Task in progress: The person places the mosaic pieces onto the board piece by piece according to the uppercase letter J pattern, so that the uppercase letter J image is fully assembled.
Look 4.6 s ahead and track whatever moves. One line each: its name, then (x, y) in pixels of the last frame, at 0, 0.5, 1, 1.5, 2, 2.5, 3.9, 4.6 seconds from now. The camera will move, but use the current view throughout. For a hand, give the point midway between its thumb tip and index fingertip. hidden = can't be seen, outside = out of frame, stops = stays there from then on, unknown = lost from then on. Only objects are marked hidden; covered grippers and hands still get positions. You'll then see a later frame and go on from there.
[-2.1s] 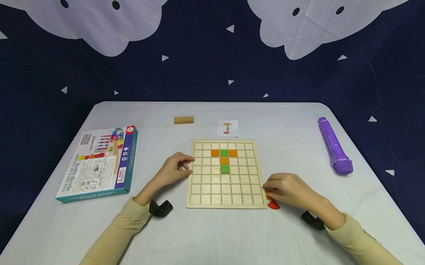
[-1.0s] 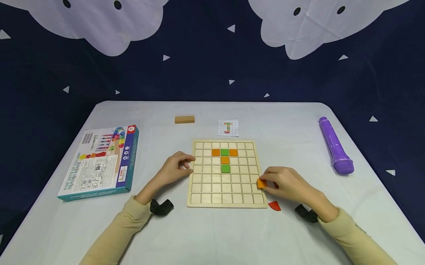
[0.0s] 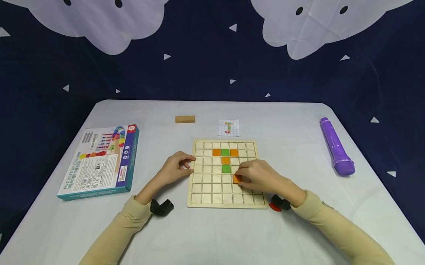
orange square tile: (237, 179) (231, 178) (226, 178) stops
red quarter-circle tile: (275, 207) (275, 207) (275, 207) (275, 207) (275, 207) (275, 207) (272, 198) (250, 189)
right hand: (238, 181) (233, 181) (228, 180) (233, 180) (253, 183) (268, 194) (273, 199) (251, 191)

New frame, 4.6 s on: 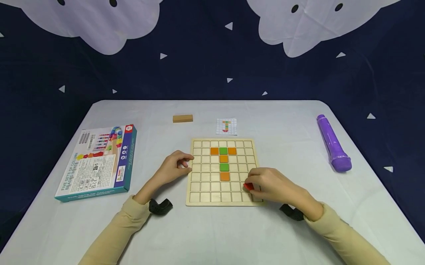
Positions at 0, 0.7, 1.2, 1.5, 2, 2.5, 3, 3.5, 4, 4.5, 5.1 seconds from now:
red quarter-circle tile: (248, 187) (229, 187) (219, 186) stops
right hand: (250, 189) (231, 189) (221, 189) (218, 188) (218, 188) (221, 187) (236, 184) (255, 183) (269, 182) (275, 184) (271, 185)

